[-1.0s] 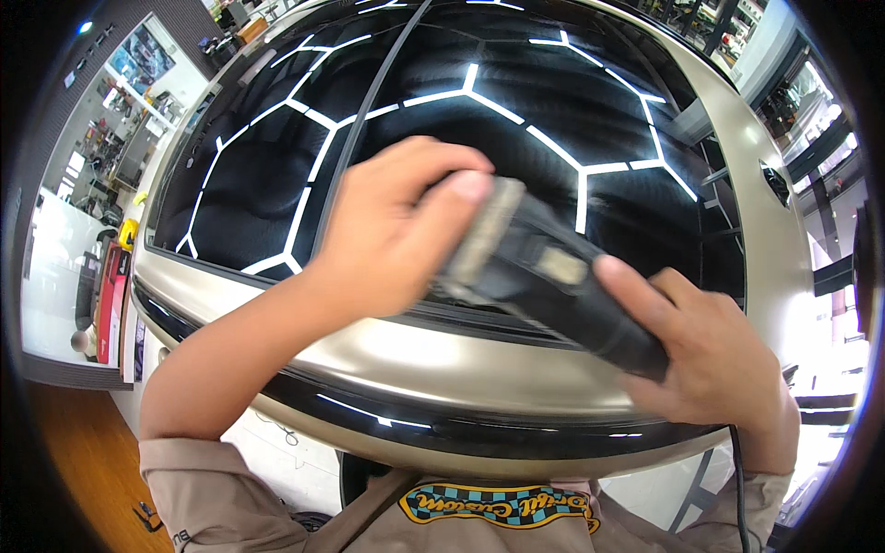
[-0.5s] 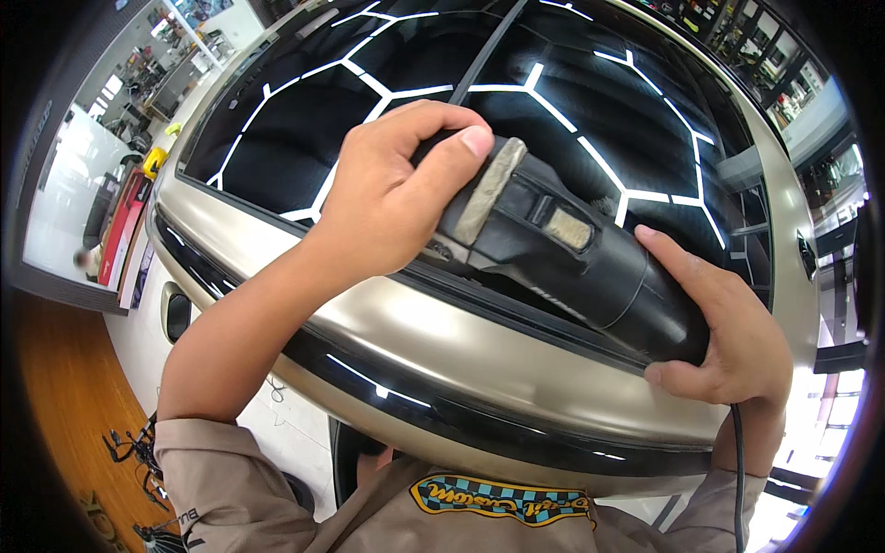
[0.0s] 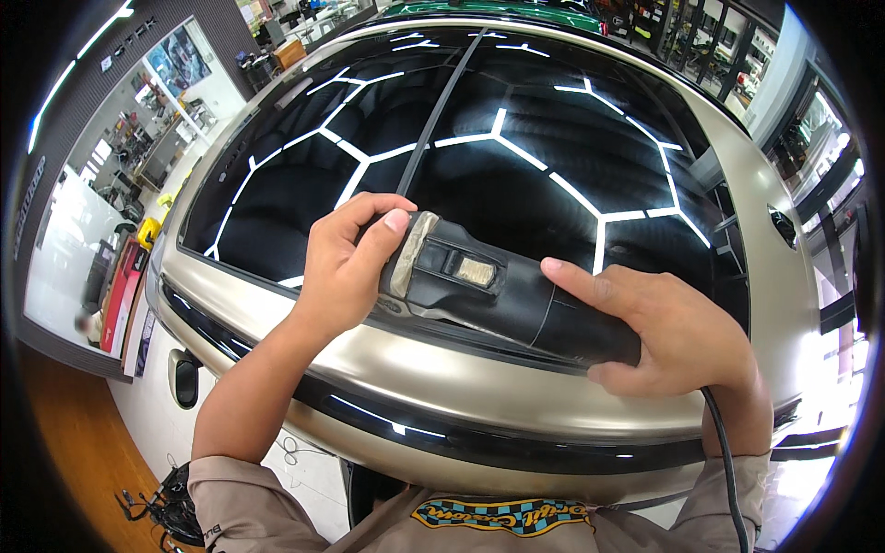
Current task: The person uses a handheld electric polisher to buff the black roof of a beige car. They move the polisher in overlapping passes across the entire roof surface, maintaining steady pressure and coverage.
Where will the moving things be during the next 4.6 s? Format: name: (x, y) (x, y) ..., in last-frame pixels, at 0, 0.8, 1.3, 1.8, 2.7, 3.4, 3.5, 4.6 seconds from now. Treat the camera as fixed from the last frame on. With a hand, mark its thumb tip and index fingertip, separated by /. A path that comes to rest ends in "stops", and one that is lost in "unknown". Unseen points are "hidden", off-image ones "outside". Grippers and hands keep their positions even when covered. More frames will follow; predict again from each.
black corded electric polisher: (491, 293) (480, 302) (479, 289) (499, 271) (512, 231) (505, 264) (507, 257) (519, 182)
left hand: (396, 216)/(409, 216) (395, 219)/(408, 218) (403, 205)/(416, 206) (426, 181)/(436, 185) (443, 139)/(454, 148) (426, 173)/(439, 181) (426, 168)/(439, 178) (463, 101)/(463, 107)
right hand: (601, 371)/(546, 260) (589, 383)/(540, 275) (587, 364)/(531, 262) (595, 348)/(549, 234) (601, 305)/(559, 190) (620, 344)/(571, 229) (620, 339)/(571, 226) (614, 261)/(573, 144)

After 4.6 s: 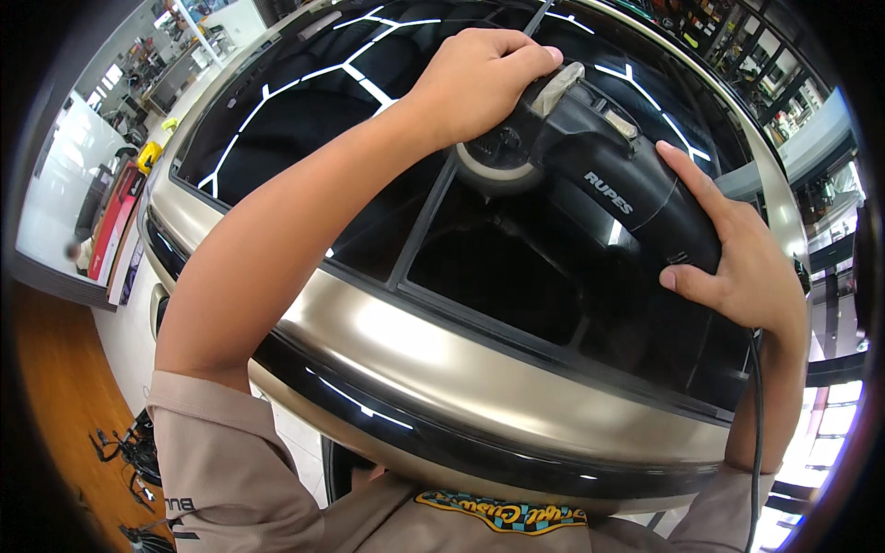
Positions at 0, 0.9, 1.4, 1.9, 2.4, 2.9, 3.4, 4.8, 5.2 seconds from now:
black corded electric polisher: (597, 169) (578, 240) (599, 119) (605, 68) (621, 76) (595, 18) (600, 12) (591, 9) (610, 14)
left hand: (552, 57)/(541, 65) (508, 112)/(509, 126) (542, 14)/(534, 31) (576, 422)/(586, 397) (558, 510)/(587, 493) (560, 509)/(579, 494) (553, 515)/(568, 500) (557, 516)/(573, 499) (552, 519)/(574, 504)
right hand: (680, 288)/(662, 144) (664, 359)/(645, 220) (669, 217)/(652, 107) (655, 146)/(649, 60) (673, 167)/(668, 78) (618, 60)/(621, 12) (613, 41)/(624, 1) (604, 36)/outside (625, 41)/(633, 2)

